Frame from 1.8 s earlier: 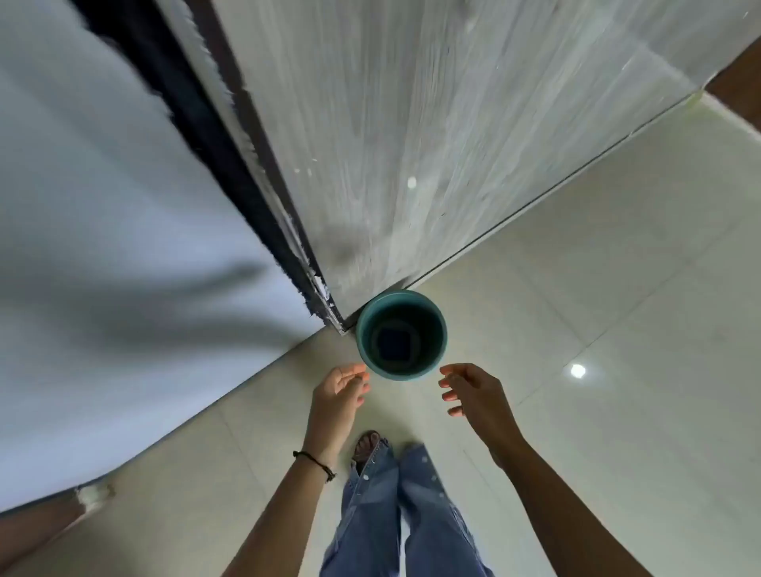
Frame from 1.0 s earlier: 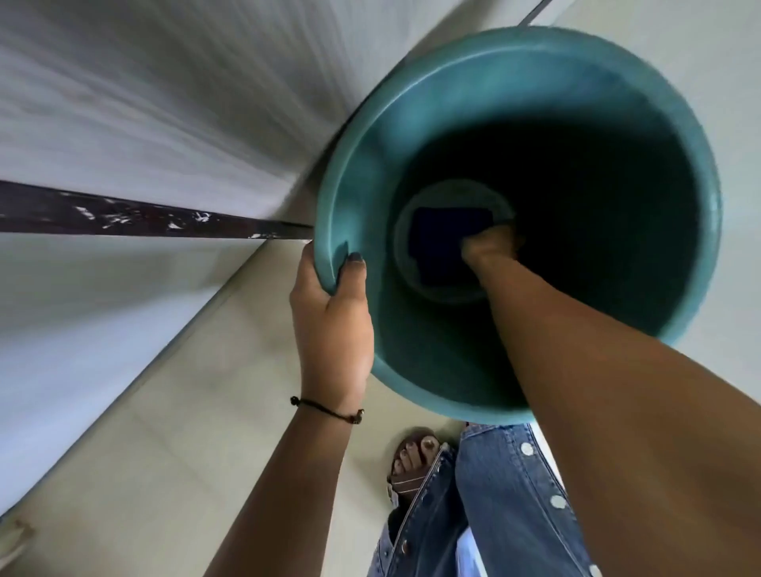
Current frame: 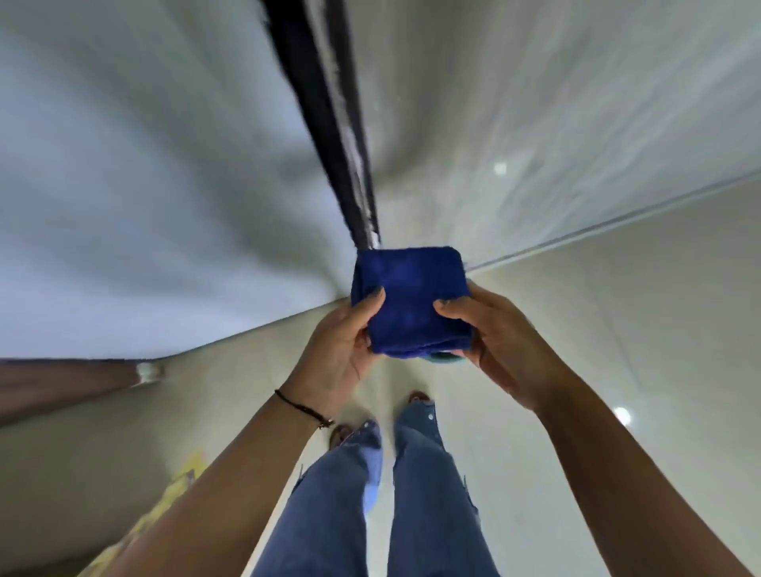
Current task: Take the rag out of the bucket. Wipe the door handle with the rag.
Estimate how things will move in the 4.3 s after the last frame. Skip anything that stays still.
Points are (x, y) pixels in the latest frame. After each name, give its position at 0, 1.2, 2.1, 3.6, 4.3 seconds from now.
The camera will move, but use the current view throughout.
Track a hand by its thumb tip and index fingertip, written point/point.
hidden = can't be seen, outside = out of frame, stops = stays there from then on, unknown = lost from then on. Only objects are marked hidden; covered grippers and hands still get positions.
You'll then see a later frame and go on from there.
blue rag: (410, 300) outside outside outside outside
left hand: (386, 291)/(402, 283) outside unknown
right hand: (435, 310)/(417, 290) outside outside outside outside

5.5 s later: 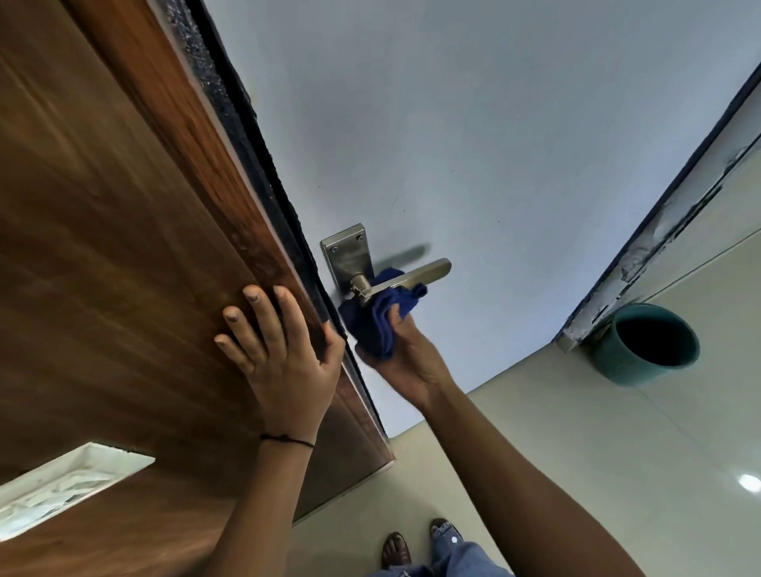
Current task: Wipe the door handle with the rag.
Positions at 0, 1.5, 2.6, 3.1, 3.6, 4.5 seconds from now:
blue rag: (378, 314) (473, 280) (427, 292) (380, 309) (458, 264) outside
left hand: (321, 317)/(273, 286) (321, 317)/(272, 283) (322, 319)/(274, 288) (323, 318)/(275, 287) (319, 317)/(274, 286) (746, 357)/(752, 354)
right hand: (386, 309)/(372, 294) (474, 283)/(476, 260) (449, 305)/(445, 271) (405, 317)/(394, 286) (471, 276)/(472, 243) outside

